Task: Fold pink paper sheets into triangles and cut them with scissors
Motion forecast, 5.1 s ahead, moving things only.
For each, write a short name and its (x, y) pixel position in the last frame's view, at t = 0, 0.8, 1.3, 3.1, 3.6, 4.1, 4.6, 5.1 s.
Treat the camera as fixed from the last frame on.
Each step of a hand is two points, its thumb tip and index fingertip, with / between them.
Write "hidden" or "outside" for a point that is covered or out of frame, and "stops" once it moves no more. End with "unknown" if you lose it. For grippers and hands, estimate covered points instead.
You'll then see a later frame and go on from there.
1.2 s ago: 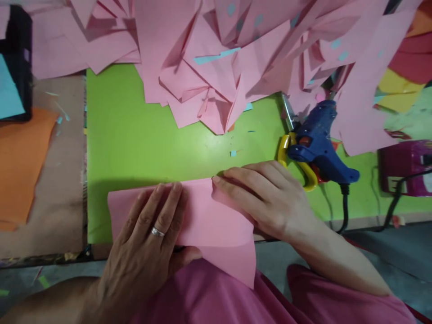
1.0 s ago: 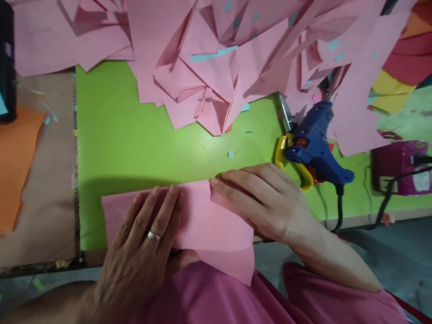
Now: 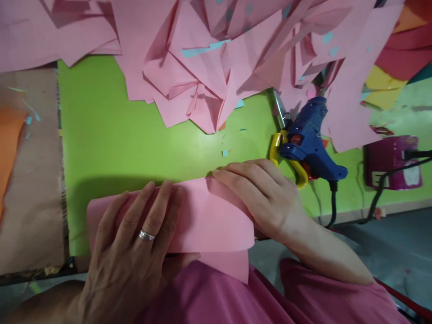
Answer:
folded pink paper sheet: (180, 219) (183, 219) (181, 221) (176, 219) (177, 219) (171, 222) stops
right hand: (228, 183)/(212, 177) (232, 177)/(225, 176) (228, 202)/(225, 193) (221, 217)/(225, 192) (221, 215)/(224, 188) (205, 231)/(213, 177) (197, 232)/(208, 178) (216, 213)/(234, 167)

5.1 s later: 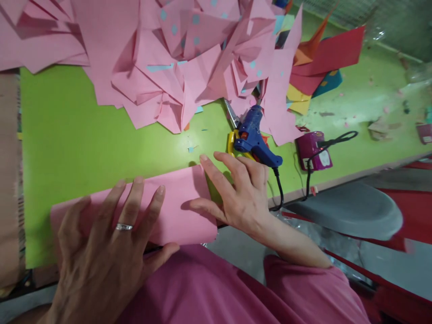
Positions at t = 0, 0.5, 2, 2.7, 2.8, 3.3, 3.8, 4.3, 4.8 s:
folded pink paper sheet: (145, 212) (148, 223) (153, 212) (169, 209) (165, 207) (128, 279) hidden hidden hidden
left hand: (171, 230)/(164, 185) (199, 234)/(174, 175) (144, 231)/(118, 188) (133, 225)/(120, 187) (121, 205)/(104, 178) outside/(5, 258) unknown
right hand: (188, 202)/(200, 158) (177, 204)/(182, 162) (172, 197)/(179, 158) (192, 189)/(202, 156) (186, 187)/(194, 152) unknown

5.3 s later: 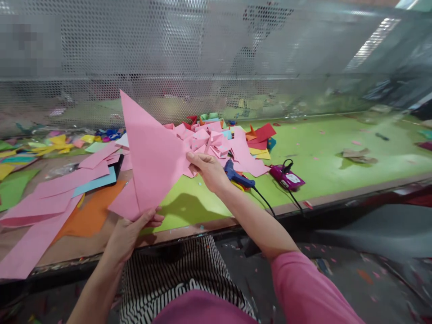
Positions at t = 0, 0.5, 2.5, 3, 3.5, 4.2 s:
folded pink paper sheet: (149, 162) (147, 170) (173, 200) hidden hidden (146, 196)
blue hot glue gun: (233, 173) (233, 173) (231, 176) (256, 179) (256, 179) (254, 182)
scissors with yellow and red handles: (236, 184) (236, 184) (236, 184) (236, 184) (236, 184) (236, 195)
left hand: (158, 207)/(157, 209) (146, 209)/(147, 216) (165, 218)/(176, 211) unknown
right hand: (185, 152)/(191, 168) (189, 164)/(188, 149) (243, 185)/(237, 177) (268, 188)/(262, 180) (256, 187)/(249, 177) (255, 201)/(252, 202)

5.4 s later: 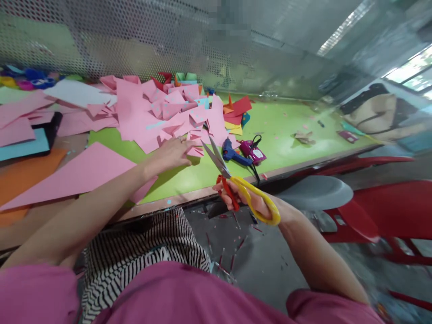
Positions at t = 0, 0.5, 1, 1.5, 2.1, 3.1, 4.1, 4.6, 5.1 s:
folded pink paper sheet: (88, 173) (88, 173) (88, 173) (94, 174) (89, 208) (89, 207) (81, 204) (80, 206) (78, 211)
scissors with yellow and red handles: (231, 180) (250, 175) (193, 200) (179, 206) (183, 213) (182, 207) (180, 207) (184, 212) (182, 212)
pile of folded pink papers: (165, 117) (165, 103) (157, 116) stops
left hand: (192, 160)/(195, 147) (171, 110)/(173, 86) (144, 175)/(143, 173) (131, 185)/(138, 184) (145, 234)/(146, 197) (124, 222)/(143, 201) (117, 221)/(140, 200) (116, 223)/(138, 201) (125, 255)/(134, 243)
right hand: (245, 192)/(216, 193) (276, 189)/(224, 195) (226, 205)/(185, 223) (208, 201)/(172, 239) (212, 215)/(182, 251) (210, 200)/(184, 250) (207, 199)/(180, 250) (212, 202)/(182, 246) (206, 209)/(179, 243)

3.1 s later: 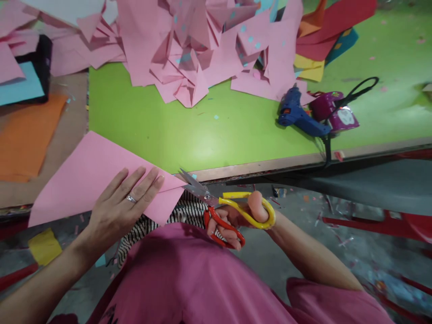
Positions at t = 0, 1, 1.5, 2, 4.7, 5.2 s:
folded pink paper sheet: (100, 178) (91, 173) (91, 174) (90, 179) outside outside
scissors with yellow and red handles: (216, 201) (210, 196) (216, 200) (214, 200) outside outside
left hand: (142, 193)/(162, 177) (135, 191)/(157, 175) (135, 193)/(155, 177) (145, 228)/(154, 217) (30, 264)/(44, 230) (75, 257)/(77, 254)
right hand: (256, 189)/(209, 236) (250, 184)/(204, 234) (255, 189)/(206, 228) (247, 199)/(203, 224) unknown

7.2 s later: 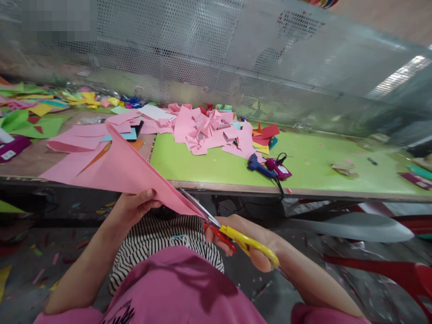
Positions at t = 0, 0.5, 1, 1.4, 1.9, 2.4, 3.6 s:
folded pink paper sheet: (130, 173) (129, 173) (131, 173) (133, 176) (137, 178) (139, 183) (148, 192)
left hand: (155, 190)/(150, 190) (155, 190)/(151, 189) (154, 193)/(149, 193) (155, 197)/(154, 198) (158, 197)/(157, 199) (162, 202)/(160, 203) (171, 209)/(171, 211)
right hand: (240, 261)/(208, 242) (228, 246)/(218, 246) (241, 249)/(215, 243) (226, 251)/(212, 248) (229, 254)/(213, 246) (218, 247)/(213, 246) (236, 254)/(215, 246)

